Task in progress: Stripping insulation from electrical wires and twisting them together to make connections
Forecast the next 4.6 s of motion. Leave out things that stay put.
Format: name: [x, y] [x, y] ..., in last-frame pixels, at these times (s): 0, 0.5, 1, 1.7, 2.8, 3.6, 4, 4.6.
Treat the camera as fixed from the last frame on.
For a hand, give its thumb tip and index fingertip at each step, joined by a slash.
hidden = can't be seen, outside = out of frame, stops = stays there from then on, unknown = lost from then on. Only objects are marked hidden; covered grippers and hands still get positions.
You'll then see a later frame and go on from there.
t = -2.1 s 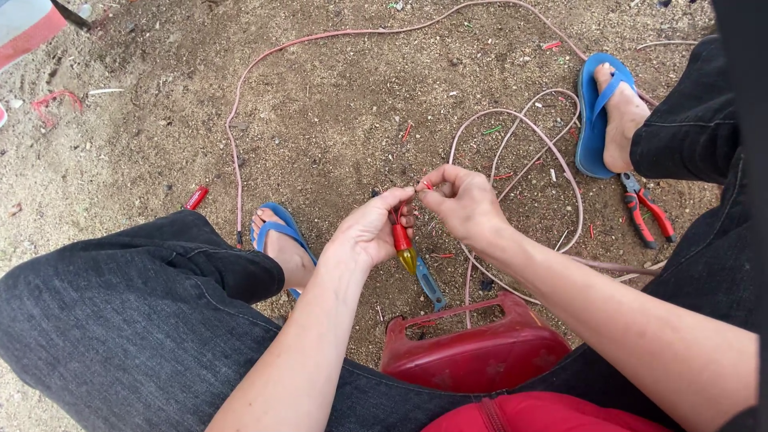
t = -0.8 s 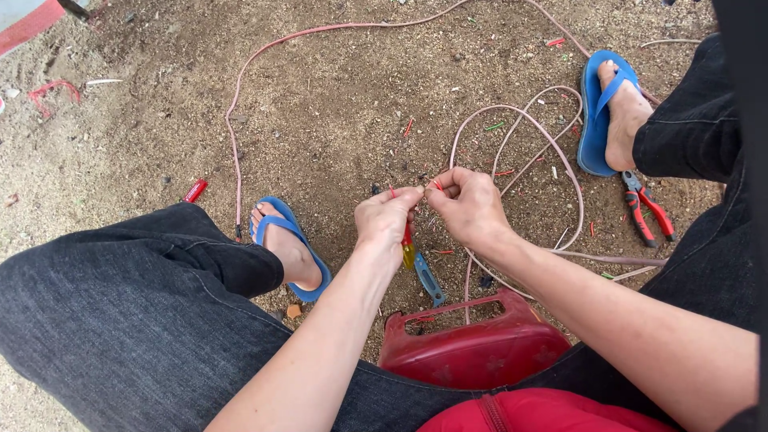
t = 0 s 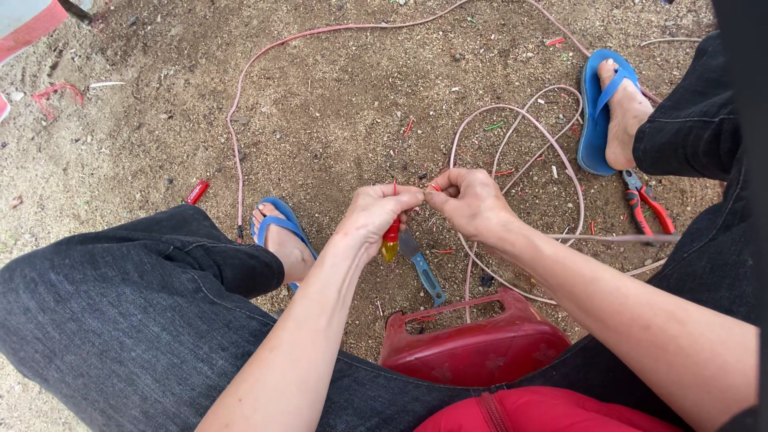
small yellow bulb in red socket with wire leads: [390, 240] [400, 246] [401, 233] hidden [393, 244] [392, 243] [397, 252] [402, 255]
long pink electrical cable: [552, 236] [554, 232] [578, 229] [499, 239] [585, 250] [493, 256] [490, 255] [488, 252]
left hand: [424, 197]/[419, 194] [427, 197]/[423, 198] [422, 188]/[419, 181] [425, 185]/[419, 176] [426, 197]/[422, 207] [428, 193]/[423, 202] [429, 200]/[418, 210] [424, 203]/[416, 211]
right hand: [431, 201]/[429, 200] [425, 205]/[427, 199] [427, 195]/[424, 188] [435, 185]/[430, 185] [430, 200]/[434, 201] [427, 202]/[431, 212] [429, 212]/[437, 217] [430, 211]/[436, 210]

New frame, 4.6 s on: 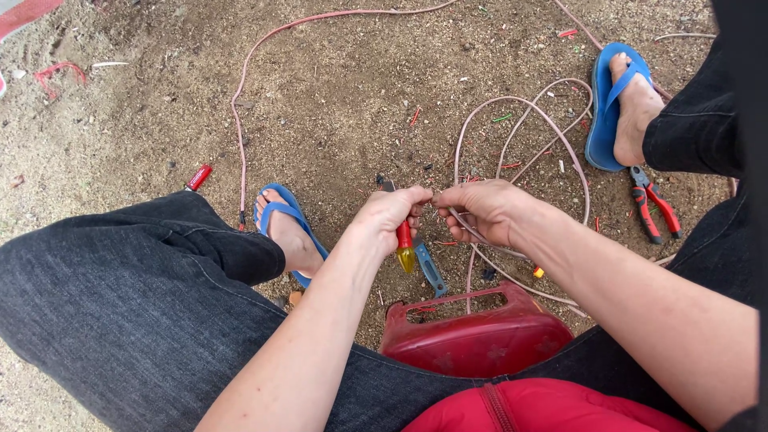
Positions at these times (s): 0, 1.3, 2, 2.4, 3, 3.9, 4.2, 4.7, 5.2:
small yellow bulb in red socket with wire leads: [406, 246] [402, 235] [407, 242] [402, 231] [398, 231] [405, 208] [400, 214] [404, 218] [410, 226]
long pink electrical cable: [492, 245] [472, 221] [560, 232] [595, 247] [477, 216] [471, 203] [471, 201] [472, 202] [596, 232]
left hand: [430, 194]/[421, 202] [433, 182]/[425, 193] [428, 188]/[421, 200] [433, 186]/[428, 187] [431, 177]/[433, 179] [425, 153]/[426, 148] [429, 160]/[426, 164] [433, 163]/[426, 173] [433, 171]/[425, 181]
right hand: [435, 202]/[441, 202] [436, 191]/[441, 191] [433, 198]/[435, 192] [440, 189]/[439, 185] [440, 177]/[444, 177] [440, 157]/[437, 155] [437, 163]/[441, 159] [437, 169]/[441, 168] [437, 170]/[442, 169]

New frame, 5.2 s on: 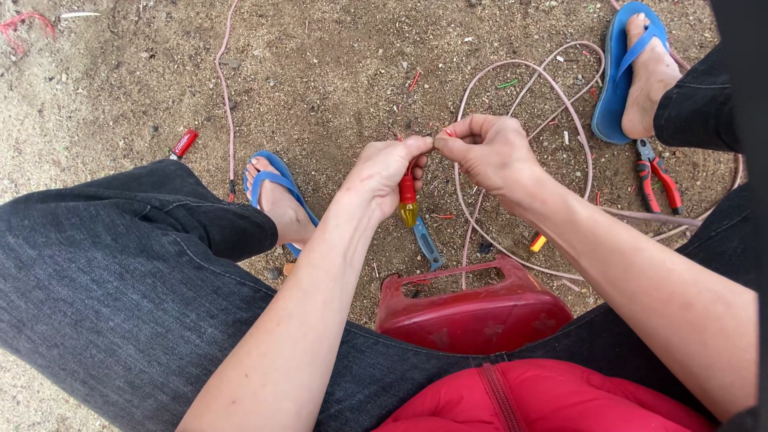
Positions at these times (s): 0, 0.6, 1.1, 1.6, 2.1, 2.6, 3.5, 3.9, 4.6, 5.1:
long pink electrical cable: [606, 211] [467, 172] [474, 178] [473, 175] [617, 215] [598, 200] [606, 211] [587, 205] [573, 206] [549, 202]
left hand: [435, 142]/[426, 152] [438, 139]/[427, 147] [430, 142]/[429, 145] [431, 145]/[428, 150] [431, 142]/[430, 146] [429, 148]/[434, 150] [431, 148]/[424, 156] [428, 152]/[421, 161] [428, 156]/[421, 169] [430, 162]/[422, 174]
right hand: [439, 141]/[444, 140] [452, 132]/[444, 137] [441, 135]/[441, 132] [441, 138]/[440, 127] [440, 148]/[441, 133] [447, 153]/[445, 142] [441, 157]/[441, 150] [434, 159]/[435, 151] [434, 161]/[434, 154] [431, 168]/[433, 163]

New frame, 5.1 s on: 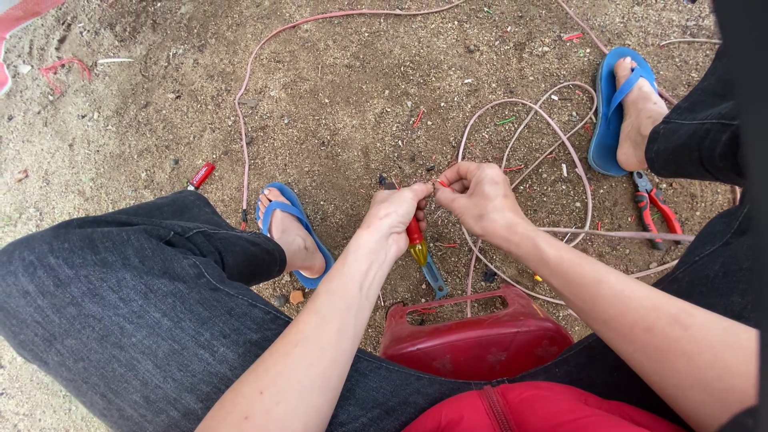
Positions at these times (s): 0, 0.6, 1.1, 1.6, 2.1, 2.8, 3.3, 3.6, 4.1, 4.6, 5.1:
small yellow bulb in red socket with wire leads: [416, 241] [397, 244] [394, 258] [412, 268] [408, 262] [407, 265] [396, 260] [397, 252] [395, 256] [398, 242] [396, 244]
long pink electrical cable: [548, 229] [549, 222] [542, 220] [553, 224] [566, 230] [554, 231] [569, 234] [607, 244] [601, 239] [636, 255] [489, 223]
left hand: [434, 192]/[426, 203] [428, 199]/[423, 203] [432, 214]/[429, 221] [440, 217]/[438, 226] [440, 213]/[437, 218] [437, 221]/[433, 224] [439, 229]/[434, 227] [445, 214]/[438, 212] [441, 221]/[434, 220] [446, 213]/[440, 204] [449, 208]/[443, 199]
right hand: [434, 198]/[437, 193] [432, 204]/[434, 201] [435, 218]/[439, 213] [437, 221]/[446, 218] [443, 220]/[448, 216] [443, 224]/[447, 220] [447, 230]/[445, 225] [450, 220]/[451, 209] [453, 222]/[447, 213] [458, 209]/[453, 200] [458, 207]/[457, 198]

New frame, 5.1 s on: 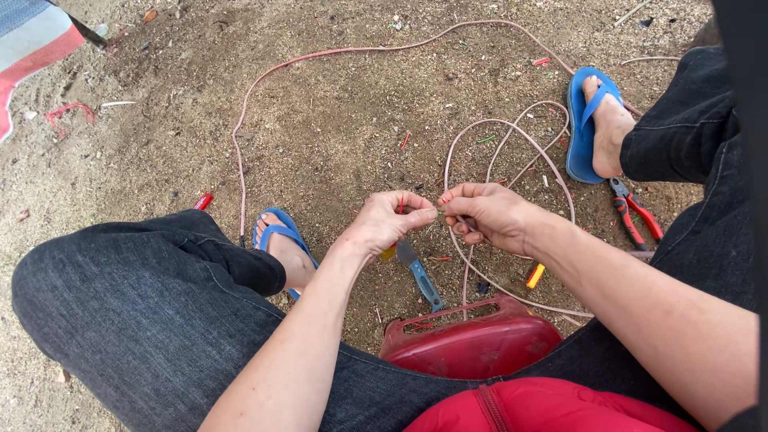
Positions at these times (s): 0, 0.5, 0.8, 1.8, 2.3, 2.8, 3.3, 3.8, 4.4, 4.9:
small yellow bulb in red socket with wire leads: [389, 252] hidden hidden [388, 228] [376, 246] [395, 239] stops
long pink electrical cable: [473, 226] [488, 245] [487, 245] [490, 236] [575, 229] [549, 220] [554, 220] [552, 221] [548, 215] [545, 214]
left hand: [435, 215]/[430, 207] [434, 220]/[434, 213] [435, 223]/[435, 216] [410, 199]/[412, 188] [413, 202]/[423, 197] [405, 200]/[424, 195] [424, 206]/[423, 194] [426, 207]/[423, 197] [427, 207]/[424, 198] [427, 202]/[421, 191]
right hand: [444, 212]/[442, 205] [445, 212]/[441, 209] [445, 216]/[441, 212] [441, 192]/[440, 188] [443, 204]/[443, 197] [448, 207]/[440, 202] [446, 208]/[440, 202] [442, 213]/[436, 206] [439, 206]/[437, 197] [433, 201]/[433, 194]

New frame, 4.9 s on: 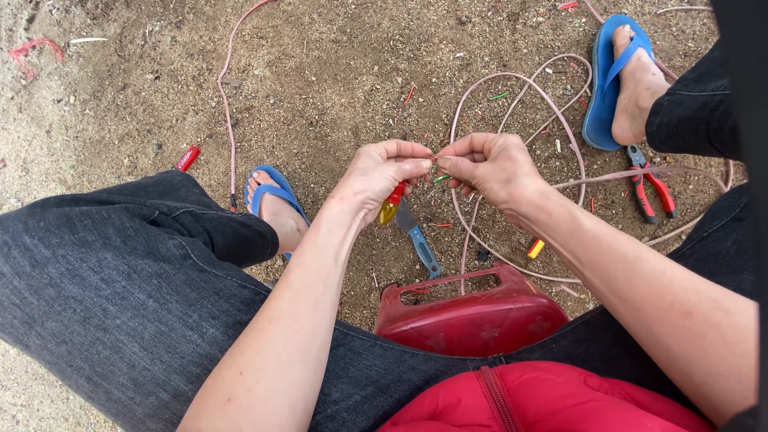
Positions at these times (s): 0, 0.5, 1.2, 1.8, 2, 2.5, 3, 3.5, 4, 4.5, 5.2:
small yellow bulb in red socket with wire leads: [391, 202] [391, 204] [393, 207] [395, 207] [393, 214] [397, 212] [401, 210] [411, 223] [389, 215] [391, 216] [395, 217]
long pink electrical cable: [564, 185] [566, 186] [574, 190] [480, 196] [477, 201] [487, 220] [475, 207] [474, 205] [478, 208] [480, 207] [584, 192]
left hand: [433, 167]/[427, 154] [434, 166]/[431, 152] [435, 166]/[432, 152] [437, 165]/[434, 150] [440, 162]/[439, 147] [442, 168]/[449, 154] [435, 167]/[434, 164] [437, 167]/[433, 174] [438, 180]/[430, 180] [435, 184]/[432, 185] [442, 179]/[432, 183]
right hand: [440, 166]/[440, 157] [442, 157]/[442, 158] [442, 159]/[442, 161] [442, 159]/[443, 163] [444, 160]/[444, 164] [446, 168]/[450, 174] [443, 166]/[441, 168] [439, 165]/[439, 168] [438, 181]/[441, 185] [439, 182]/[440, 186] [443, 169]/[445, 172]

